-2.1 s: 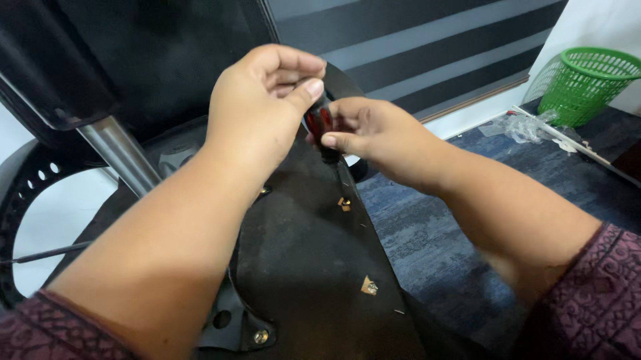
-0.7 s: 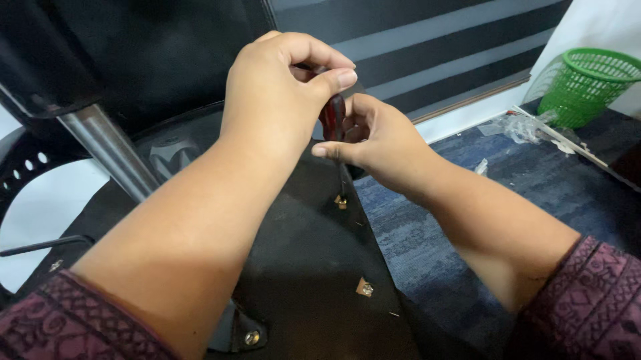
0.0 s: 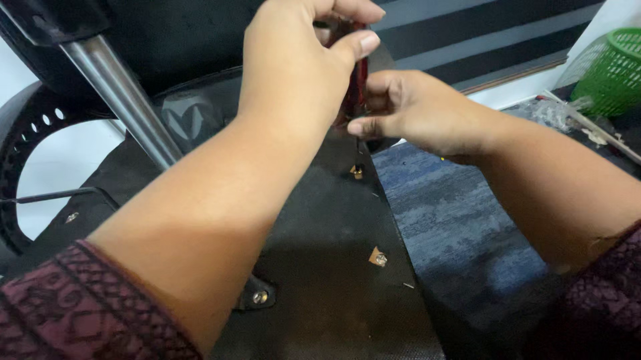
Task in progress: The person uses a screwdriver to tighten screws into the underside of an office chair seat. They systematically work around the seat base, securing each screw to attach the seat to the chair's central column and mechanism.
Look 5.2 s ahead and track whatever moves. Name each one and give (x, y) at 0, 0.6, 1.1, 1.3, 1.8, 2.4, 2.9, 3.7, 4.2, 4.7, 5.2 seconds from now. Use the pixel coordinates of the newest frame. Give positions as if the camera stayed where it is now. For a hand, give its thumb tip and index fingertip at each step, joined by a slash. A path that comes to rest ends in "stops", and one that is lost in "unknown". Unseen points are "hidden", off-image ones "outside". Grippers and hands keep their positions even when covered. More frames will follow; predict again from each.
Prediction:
red and black screwdriver: (357, 102) (350, 108) (358, 102) (358, 103) (353, 108) (365, 111) (362, 111) (351, 108) (353, 102) (333, 115) (331, 122)
small dark screw: (359, 168) (351, 173) (354, 170) (354, 172) (352, 173) (354, 175) (354, 176) (347, 174) (353, 172) (346, 176) (348, 181)
left hand: (372, 41)/(371, 17) (371, 29)/(356, 22) (383, 37)/(367, 40) (382, 22)/(370, 9) (372, 31)/(370, 29) (412, 27)/(390, 26) (389, 26)/(375, 31) (373, 41)/(360, 28) (342, 51)/outside (336, 67)/(321, 52) (337, 72)/(329, 54)
right hand: (350, 129)/(337, 110) (340, 90)/(321, 70) (339, 91)/(340, 58) (363, 64)/(345, 49) (359, 75)/(350, 59) (347, 85)/(353, 53) (360, 79)/(350, 69) (351, 80)/outside (359, 80)/(342, 15) (317, 98)/(320, 52) (324, 96)/(350, 30)

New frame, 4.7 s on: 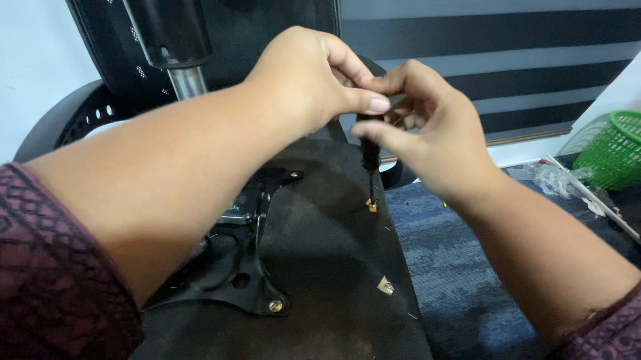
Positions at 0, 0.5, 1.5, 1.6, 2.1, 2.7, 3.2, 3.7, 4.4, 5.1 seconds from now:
red and black screwdriver: (370, 147) (366, 152) (369, 161) (367, 161) (382, 151) (386, 148) (383, 147) (381, 147) (370, 142) (357, 145)
left hand: (378, 107)/(366, 93) (378, 111)/(373, 95) (354, 133)/(382, 113) (347, 131)/(379, 115) (397, 105)/(404, 83) (407, 85)/(412, 77) (397, 95)/(415, 79) (399, 83)/(411, 77) (382, 85)/(377, 76) (368, 85)/(353, 81)
right hand: (359, 130)/(369, 94) (364, 130)/(395, 79) (354, 159)/(334, 132) (361, 157)/(338, 133) (365, 144)/(379, 114) (384, 144)/(379, 127) (376, 140)/(359, 130) (368, 136)/(365, 116) (350, 131)/(355, 103) (344, 128)/(345, 105)

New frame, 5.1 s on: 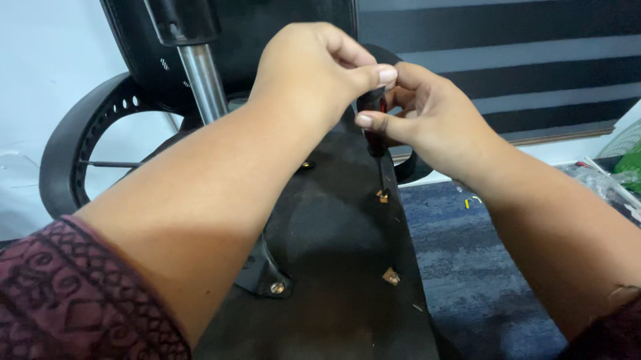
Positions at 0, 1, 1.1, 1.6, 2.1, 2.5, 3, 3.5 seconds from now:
red and black screwdriver: (376, 135) (371, 136) (372, 138) (369, 137) (376, 138) (377, 138) (381, 140) (395, 119)
left hand: (387, 74)/(372, 70) (380, 87)/(353, 82) (375, 89)/(359, 83) (364, 91)/(372, 71) (371, 85)/(376, 43) (385, 91)/(382, 75) (373, 103)/(384, 80) (372, 193)/(359, 161)
right hand: (362, 118)/(363, 95) (360, 128)/(364, 104) (354, 133)/(365, 103) (355, 123)/(356, 106) (370, 119)/(372, 99) (362, 127)/(370, 106) (363, 133)/(374, 114) (392, 92)/(395, 42)

